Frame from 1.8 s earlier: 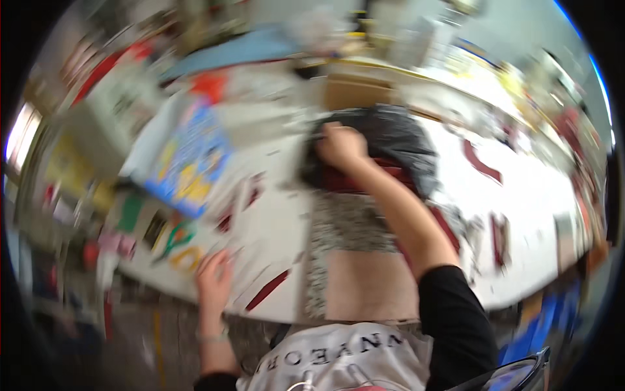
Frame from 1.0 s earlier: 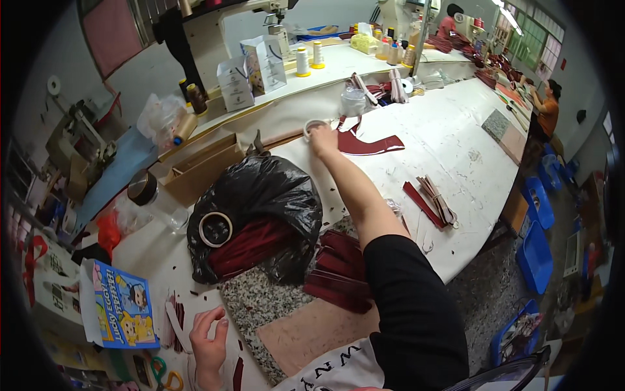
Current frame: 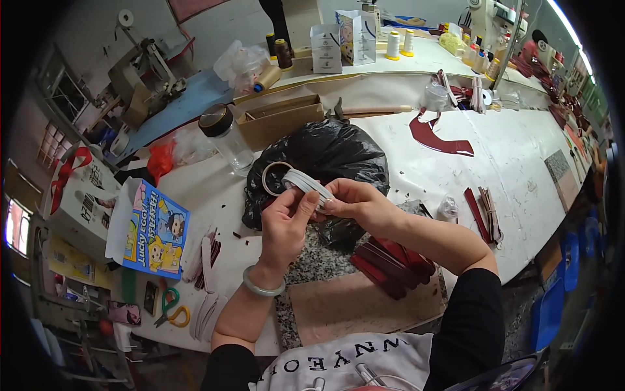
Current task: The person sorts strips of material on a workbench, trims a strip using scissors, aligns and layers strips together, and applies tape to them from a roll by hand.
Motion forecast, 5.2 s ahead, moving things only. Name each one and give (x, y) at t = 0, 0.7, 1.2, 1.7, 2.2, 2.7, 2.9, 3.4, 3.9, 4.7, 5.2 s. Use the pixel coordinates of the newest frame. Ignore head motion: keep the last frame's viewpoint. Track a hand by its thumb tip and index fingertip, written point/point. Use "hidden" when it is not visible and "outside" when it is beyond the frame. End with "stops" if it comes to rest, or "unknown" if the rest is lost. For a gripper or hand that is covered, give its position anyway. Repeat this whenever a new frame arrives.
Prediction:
thin white tape roll: (305, 191) (290, 201) (325, 267) (330, 324) (333, 336) (310, 320) (289, 312) (280, 329) (312, 359) (317, 348) (313, 344)
white tape roll: (311, 184) (385, 107) (397, 129) stops
white-backed burgundy strip: hidden hidden hidden hidden (223, 325) (233, 319) (234, 324) (246, 343) (181, 289) (184, 266) (184, 260)
left hand: (315, 194)/(321, 188) (276, 226)/(283, 211) (307, 289)/(315, 270) (309, 313)/(311, 300) (299, 318)/(310, 316) (249, 319)/(243, 309) (247, 323)/(244, 311) (246, 324)/(249, 310) (170, 258)/(176, 251) (188, 233)/(190, 228) (190, 225)/(193, 221)
right hand: (326, 203)/(319, 200) (385, 120)/(386, 115) (349, 253)/(335, 241) (355, 326)/(342, 313) (311, 333)/(299, 321) (285, 326)/(286, 320) (265, 322)/(266, 316) (264, 326)/(253, 320) (297, 372)/(289, 369) (298, 360)/(293, 357) (294, 357)/(293, 352)

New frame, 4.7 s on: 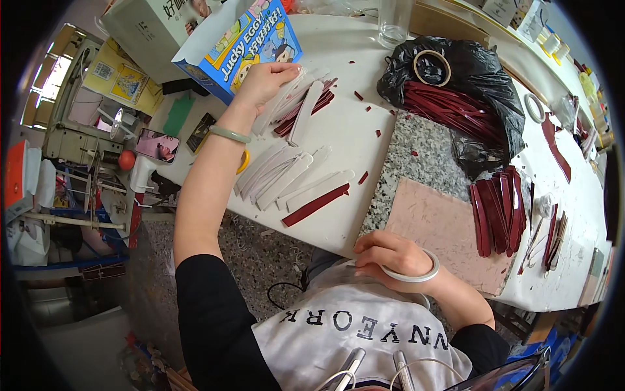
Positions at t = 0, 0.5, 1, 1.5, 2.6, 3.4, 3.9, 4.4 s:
thin white tape roll: (410, 266) (408, 258) (414, 264) (418, 228) (410, 232) (437, 229) (444, 174) (424, 218)
white-backed burgundy strip: (277, 101) (279, 95) (290, 109) stops
white-backed burgundy strip: (312, 188) (312, 188) (312, 188) hidden (351, 212) (308, 103) (340, 135) (340, 135)
white-backed burgundy strip: hidden hidden hidden hidden hidden hidden (372, 177) (363, 203)
left hand: (296, 70)/(297, 68) (302, 64)/(303, 63) (270, 146)/(268, 137) (303, 186)/(305, 172) (347, 171)/(355, 172) (309, 89)/(313, 73) (375, 156)/(378, 134) (363, 173)/(362, 150)
right hand: (364, 271)/(365, 265) (362, 265)/(367, 258) (368, 271)/(370, 266) (368, 239)/(366, 232) (371, 217)/(366, 201) (379, 238)/(381, 233) (394, 169)/(394, 162) (390, 178)/(383, 169)

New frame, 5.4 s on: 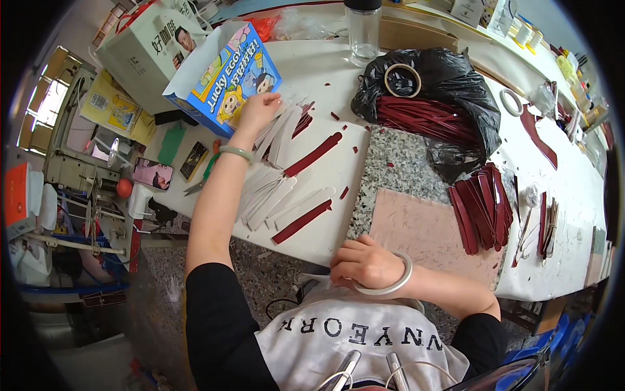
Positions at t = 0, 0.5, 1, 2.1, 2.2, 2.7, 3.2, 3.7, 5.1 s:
thin white tape roll: (383, 274) (391, 268) (400, 257) (414, 236) (408, 236) (392, 282) stops
white-backed burgundy strip: (304, 208) (304, 208) (304, 208) (353, 223) (354, 220) (285, 114) (295, 129) (295, 129) hidden
left hand: (281, 100)/(279, 95) (286, 117)/(279, 110) (287, 104)/(285, 100) (354, 192)/(361, 186) (348, 187)/(356, 182) (298, 93)/(297, 88) outside (218, 386)/outside (268, 119)/(265, 103)
right hand: (342, 285)/(340, 282) (352, 275)/(346, 271) (357, 262)/(354, 257) (379, 214)/(372, 201) (374, 223)/(364, 208) (350, 289)/(349, 283) (351, 292)/(350, 288) (349, 296)/(348, 292) (354, 296)/(355, 292)

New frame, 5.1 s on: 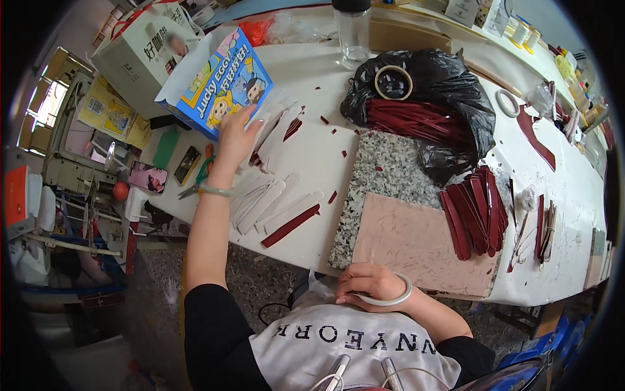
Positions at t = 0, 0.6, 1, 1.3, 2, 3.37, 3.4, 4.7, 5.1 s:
thin white tape roll: (383, 289) (384, 285) (399, 241) (399, 257) (360, 287) (399, 261) (396, 263) (374, 286) (374, 281)
white-backed burgundy strip: hidden (271, 199) (327, 250) (338, 259) (310, 225) (283, 139) (283, 139) hidden hidden
white-backed burgundy strip: hidden hidden hidden hidden hidden (340, 244) (340, 242) (294, 144) (294, 144)
left hand: (258, 123)/(255, 107) (276, 201)/(273, 189) (325, 236)/(336, 222) (337, 243)/(344, 233) (294, 194)/(308, 193) (346, 221)/(356, 216) (341, 217)/(350, 212) (283, 144)/(277, 130) (299, 199)/(297, 190)
right hand: (342, 302)/(342, 298) (341, 293)/(342, 288) (347, 240)/(344, 233) (357, 235)/(351, 227) (327, 285)/(319, 274) (366, 231)/(362, 221) (362, 236)/(357, 226) (335, 295)/(334, 293) (334, 293)/(336, 289)

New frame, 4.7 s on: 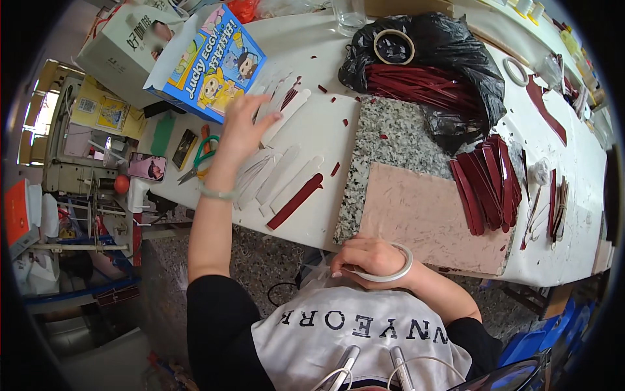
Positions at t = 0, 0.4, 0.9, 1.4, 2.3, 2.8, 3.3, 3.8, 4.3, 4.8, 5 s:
thin white tape roll: (382, 263) (382, 258) (380, 262) (382, 264) (404, 235) (383, 234) (378, 252) (407, 229) (401, 239) (364, 259) (351, 274)
white-backed burgundy strip: (295, 201) (295, 201) (295, 201) (299, 180) (343, 234) (335, 217) (313, 196) (343, 227) (334, 227) (301, 184) (261, 110)
left hand: (279, 118)/(272, 104) (300, 174)/(297, 164) (260, 98)/(258, 89) (296, 187)/(295, 170) (339, 225)/(343, 212) (317, 189)/(331, 183) (307, 174)/(318, 167) (339, 211)/(345, 200) (333, 205)/(343, 199) (294, 144)/(303, 148) (263, 74)/(269, 75)
right hand: (341, 273)/(340, 272) (341, 271)/(342, 267) (340, 271)/(343, 268) (342, 272)/(342, 270) (355, 225)/(350, 216) (345, 209)/(334, 188) (328, 240)/(324, 232) (356, 210)/(354, 195) (358, 213)/(354, 200) (327, 252)/(316, 244) (317, 283)/(311, 281)

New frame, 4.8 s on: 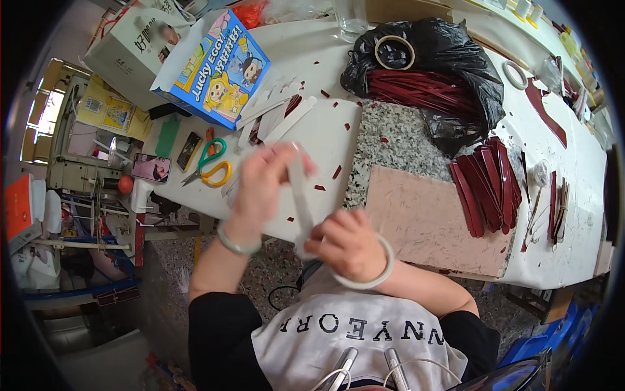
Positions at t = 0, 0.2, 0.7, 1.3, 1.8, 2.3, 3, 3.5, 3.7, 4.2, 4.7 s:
thin white tape roll: (362, 261) (350, 276) (364, 256) (402, 227) (386, 241) (366, 278) (377, 268) (385, 261) (382, 261) (390, 262) (371, 269)
white-backed burgundy strip: (299, 188) (259, 116) (267, 118) hidden hidden hidden hidden hidden hidden hidden hidden
white-backed burgundy strip: (279, 178) (279, 178) (280, 172) (330, 234) (330, 221) (264, 124) (236, 120) (130, 114) (130, 114) (130, 114) hidden
left hand: (292, 149)/(301, 152) (261, 80)/(266, 82) (291, 164)/(284, 153) (335, 213)/(341, 206) (324, 195)/(334, 186) (260, 86)/(262, 84) (95, 296)/(170, 16) (79, 278)/(141, 17) unknown
right hand: (326, 255)/(314, 247) (317, 286)/(310, 285) (320, 264)/(316, 262) (355, 214)/(351, 208) (350, 212)/(339, 191) (328, 285)/(319, 282) (334, 280)/(335, 276) (339, 275)/(339, 271) (335, 273)/(335, 269) (340, 276)/(339, 272) (332, 284)/(331, 280)

